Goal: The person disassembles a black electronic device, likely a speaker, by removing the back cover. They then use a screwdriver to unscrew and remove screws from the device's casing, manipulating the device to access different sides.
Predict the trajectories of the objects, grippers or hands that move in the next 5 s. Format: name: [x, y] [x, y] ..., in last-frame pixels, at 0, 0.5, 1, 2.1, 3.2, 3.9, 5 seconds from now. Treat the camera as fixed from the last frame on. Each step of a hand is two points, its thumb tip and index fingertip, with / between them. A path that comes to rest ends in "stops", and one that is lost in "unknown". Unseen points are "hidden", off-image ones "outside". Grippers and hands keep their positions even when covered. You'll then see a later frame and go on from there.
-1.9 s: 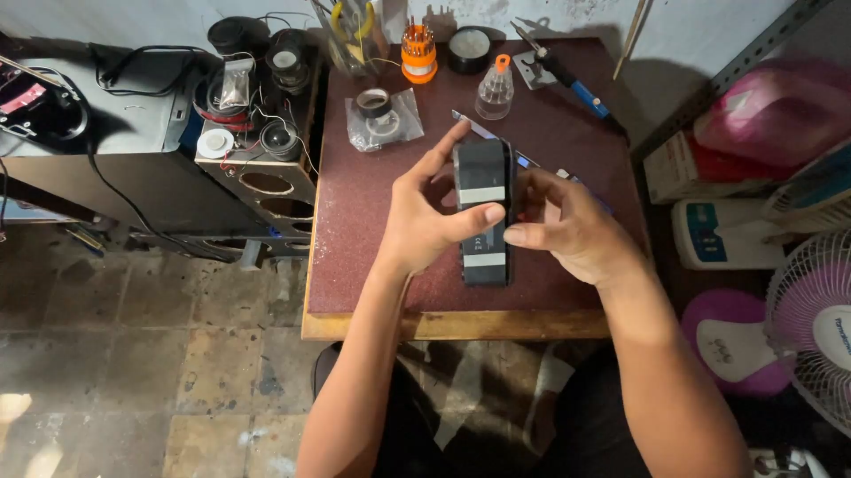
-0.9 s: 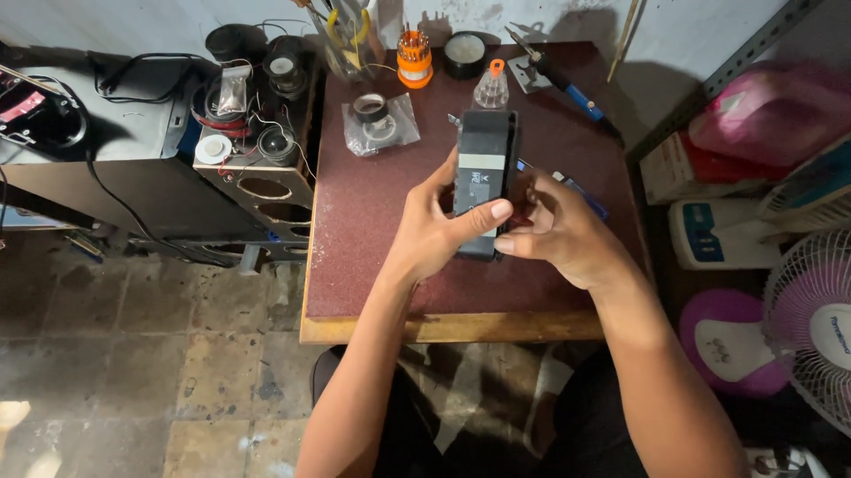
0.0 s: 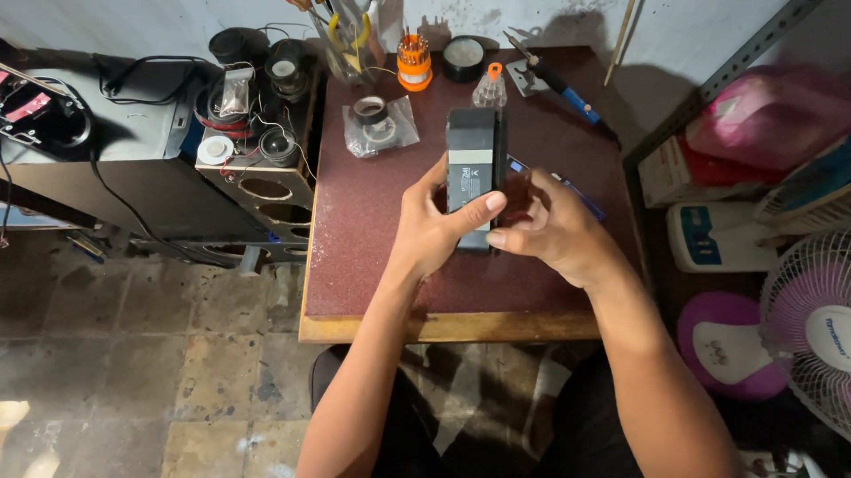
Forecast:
black portable speaker body: [473, 178] [477, 181] [483, 206] [485, 217] [464, 205] [418, 186] [385, 181]
black speaker grille cover: [501, 175] [504, 180] [511, 206] [523, 218] [512, 215] [534, 203] [486, 223]
left hand: [508, 200]/[487, 159] [512, 208]/[478, 146] [498, 204]/[478, 150] [506, 216]/[489, 167] [480, 172]/[473, 160] [369, 138]/[414, 143] [320, 158]/[391, 118]
right hand: [478, 240]/[492, 191] [478, 241]/[486, 189] [491, 227]/[504, 164] [506, 212]/[522, 158] [524, 176]/[510, 176] [552, 136]/[504, 149] [473, 221]/[494, 161]

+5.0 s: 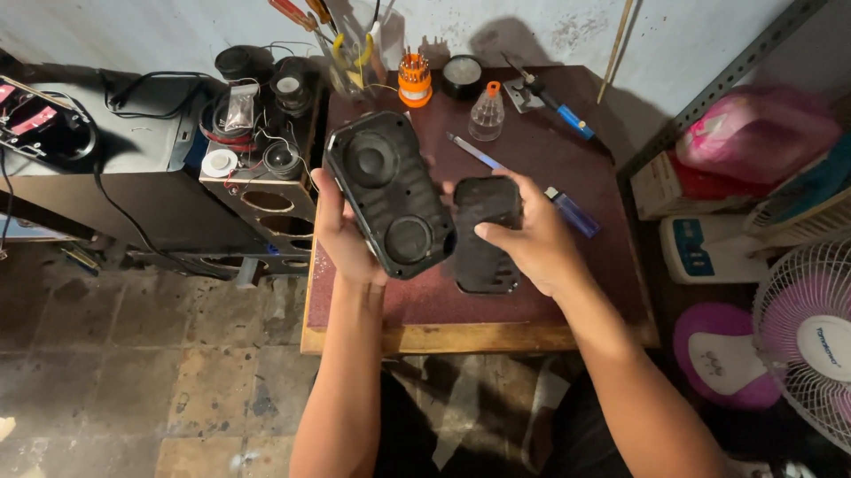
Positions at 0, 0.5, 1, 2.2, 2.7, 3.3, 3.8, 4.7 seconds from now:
black portable speaker body: [390, 194] [385, 197] [368, 191] [361, 191] [360, 199] [401, 191] [484, 189] [498, 207]
black speaker grille cover: [487, 235] [466, 246] [448, 250] [456, 235] hidden hidden [370, 222] [370, 222]
left hand: [327, 172]/[397, 133] [307, 173]/[385, 125] [293, 179]/[367, 134] [286, 181]/[360, 116] [285, 185]/[362, 116] [320, 183]/[393, 133] [397, 172]/[425, 128] [423, 181]/[446, 151]
right hand: [474, 233]/[493, 175] [464, 229]/[458, 173] [436, 285]/[459, 236] [447, 283]/[475, 214] [392, 260]/[405, 245] [462, 247]/[469, 163] [507, 234]/[528, 150] [558, 162]/[539, 165]

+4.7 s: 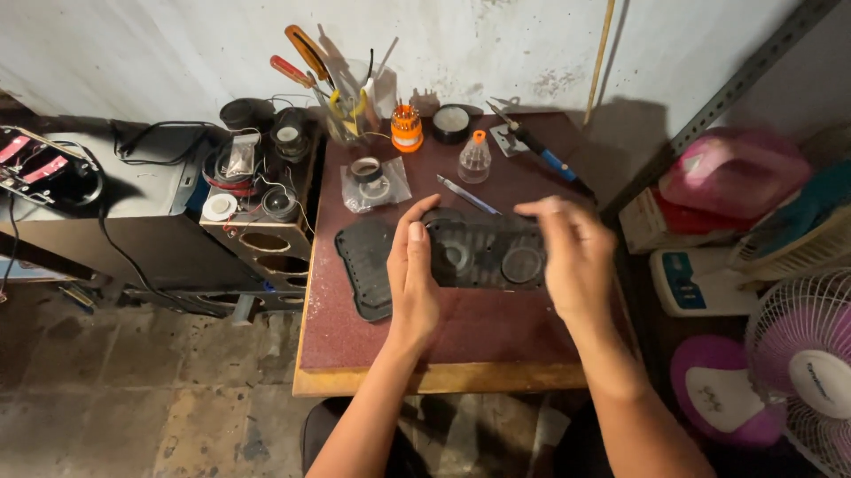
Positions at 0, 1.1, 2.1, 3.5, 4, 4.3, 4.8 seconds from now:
black portable speaker body: [484, 251] [476, 243] [475, 243] [503, 222] [511, 215] stops
left hand: [413, 227]/[434, 198] [400, 226]/[418, 197] [383, 212]/[417, 206] [486, 250]/[402, 186] [502, 260]/[484, 220] [493, 260]/[472, 218] [490, 252]/[474, 222]
right hand: [540, 208]/[523, 210] [607, 187]/[572, 220] [535, 206]/[508, 234] [575, 192]/[540, 214] [590, 192]/[551, 211] [585, 194]/[563, 192] [586, 194]/[560, 206]

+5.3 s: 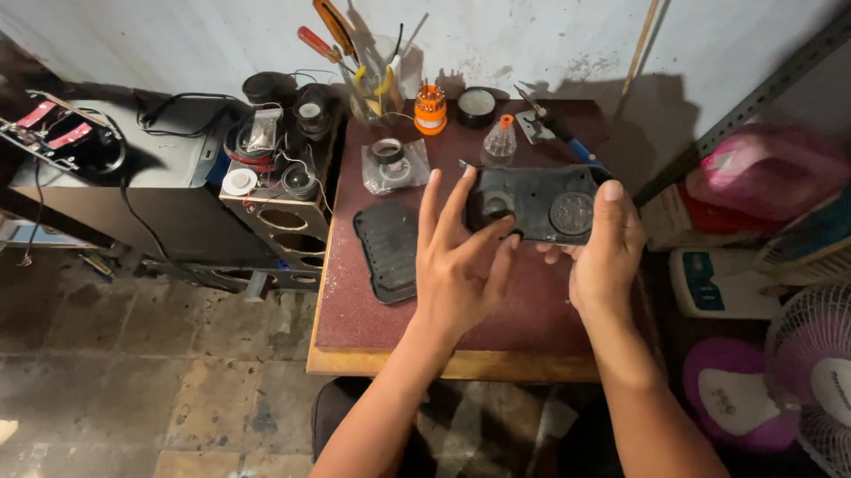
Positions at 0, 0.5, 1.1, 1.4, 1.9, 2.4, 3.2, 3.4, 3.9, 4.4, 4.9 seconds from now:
black portable speaker body: [536, 204] [561, 205] [528, 205] [529, 205] [527, 203] [528, 204] [524, 204] [525, 205] [525, 204] [537, 200] [545, 193]
left hand: [512, 233]/[510, 223] [496, 229]/[472, 228] [455, 210]/[463, 176] [453, 209]/[457, 170] [487, 222]/[468, 176] [492, 218]/[483, 193] [490, 218]/[484, 204] [490, 218]/[484, 206] [493, 214]/[486, 192] [480, 224]/[452, 169] [441, 267]/[389, 198]
right hand: [613, 188]/[579, 205] [632, 192]/[594, 191] [561, 212]/[575, 180] [567, 208]/[577, 183] [551, 213]/[570, 176] [567, 216]/[582, 172] [565, 223]/[577, 170] [565, 221]/[579, 169] [562, 228]/[575, 168] [584, 198]/[581, 188] [599, 193]/[595, 176]

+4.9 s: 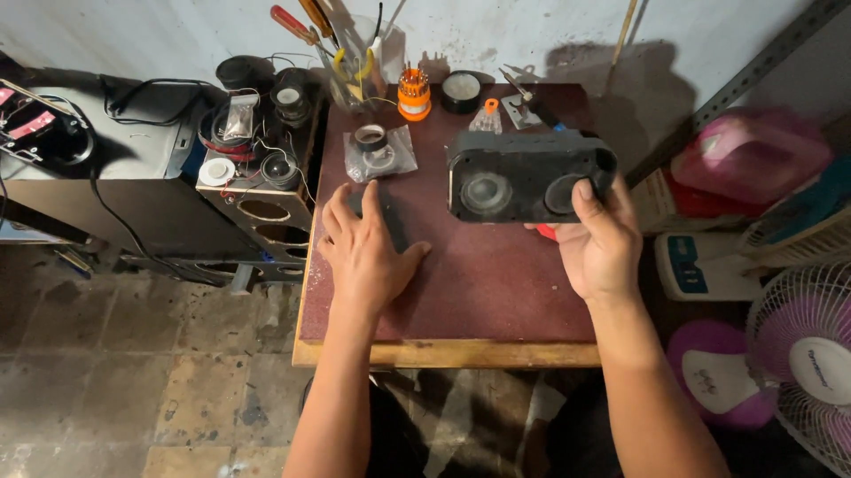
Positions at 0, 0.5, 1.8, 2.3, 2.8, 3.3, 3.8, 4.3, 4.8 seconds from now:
black portable speaker body: [529, 178] [526, 188] [374, 168] [352, 164] [395, 175] [463, 213] [467, 217] [463, 220] [342, 175]
black speaker grille cover: [372, 228] [355, 226] [332, 240] stops
short red screwdriver: [545, 231] [545, 231] [545, 231] [525, 216] [528, 197] [547, 211] [534, 217] [513, 229] [498, 238]
left hand: [426, 256]/[371, 186] [393, 235]/[364, 173] [330, 197]/[346, 183] [307, 197]/[329, 179] [342, 183]/[368, 168] [395, 199]/[428, 203] [404, 203]/[437, 211] [398, 205]/[428, 206] [282, 211]/[294, 192]
right hand: [583, 178]/[578, 160] [582, 177]/[575, 168] [607, 180]/[617, 159] [532, 230]/[540, 214] [544, 198]/[536, 171] [591, 181]/[554, 168] [573, 178]/[555, 174] [521, 223]/[514, 215] [513, 203]/[499, 202]

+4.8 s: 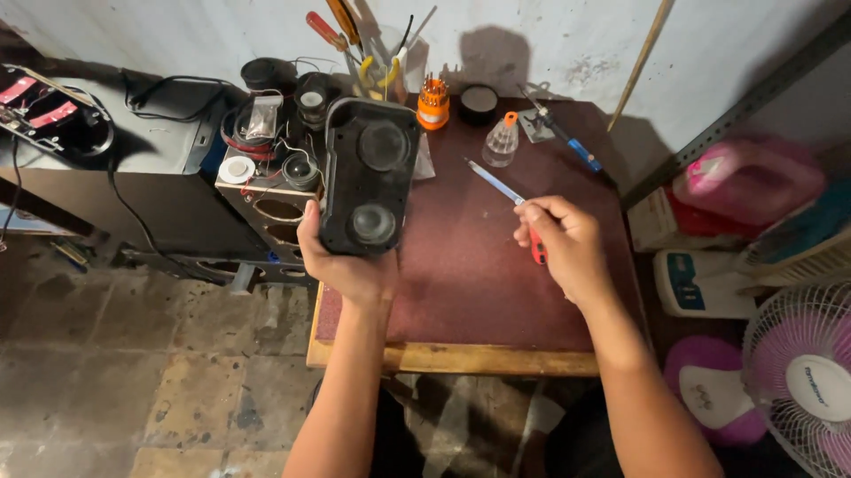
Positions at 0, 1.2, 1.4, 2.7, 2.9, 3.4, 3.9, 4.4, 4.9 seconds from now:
black portable speaker body: [370, 177] [449, 199] [445, 197] [436, 197] [444, 194] [436, 182] [438, 182] [423, 176] [420, 177]
long red-handled screwdriver: [346, 50] [346, 50] [346, 50] [609, 143] [603, 157] [582, 213] [566, 214] [555, 221] [553, 221]
left hand: [310, 209]/[322, 191] [397, 198]/[409, 212] [392, 195]/[407, 208] [381, 192]/[403, 197] [396, 192]/[398, 201] [412, 202]/[425, 179] [420, 203]/[432, 172] [411, 204]/[400, 166] [409, 206]/[400, 167]
right hand: [531, 211]/[517, 210] [422, 5]/[437, 24] [344, 4]/[363, 16] [714, 100]/[678, 108] [696, 132]/[667, 129] [648, 205]/[635, 198] [625, 204]/[613, 199] [592, 231]/[584, 212] [580, 219]/[584, 209]

